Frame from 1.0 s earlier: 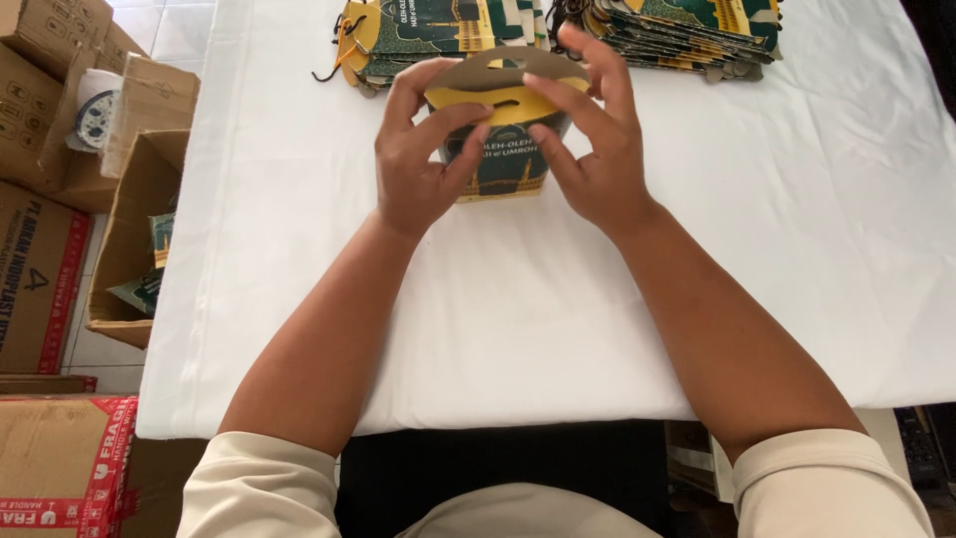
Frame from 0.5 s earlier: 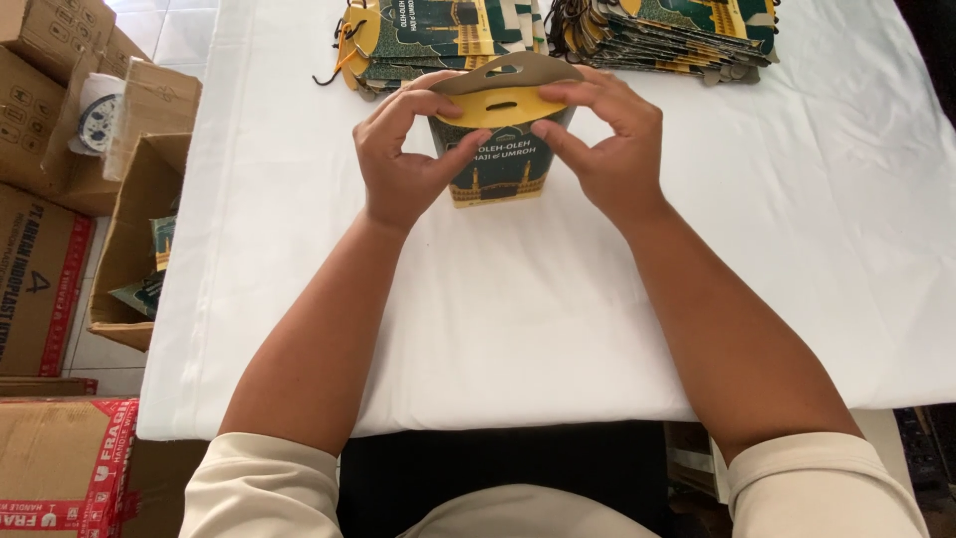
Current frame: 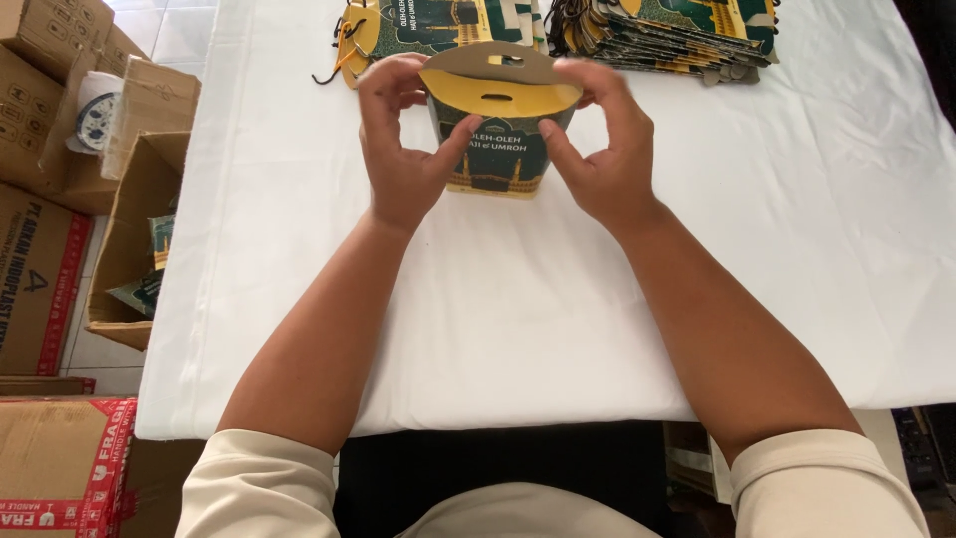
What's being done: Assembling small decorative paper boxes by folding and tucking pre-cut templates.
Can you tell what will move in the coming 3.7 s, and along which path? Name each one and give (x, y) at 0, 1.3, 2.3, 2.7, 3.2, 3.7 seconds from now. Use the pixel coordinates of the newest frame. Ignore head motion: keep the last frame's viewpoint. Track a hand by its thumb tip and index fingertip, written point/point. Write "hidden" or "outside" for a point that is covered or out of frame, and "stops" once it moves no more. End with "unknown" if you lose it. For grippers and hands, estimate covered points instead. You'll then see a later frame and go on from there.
green and yellow paper gift box: (499, 127) (505, 140) (514, 150) stops
left hand: (475, 115)/(414, 67) (486, 120)/(450, 109) (501, 134)/(462, 131) (483, 120)/(492, 118) (491, 136)/(482, 136) (467, 131)/(479, 130)
right hand: (548, 119)/(564, 68) (558, 118)/(562, 107) (589, 114)/(579, 93) (581, 117)/(578, 100) (538, 137)/(537, 130) (569, 124)/(533, 122)

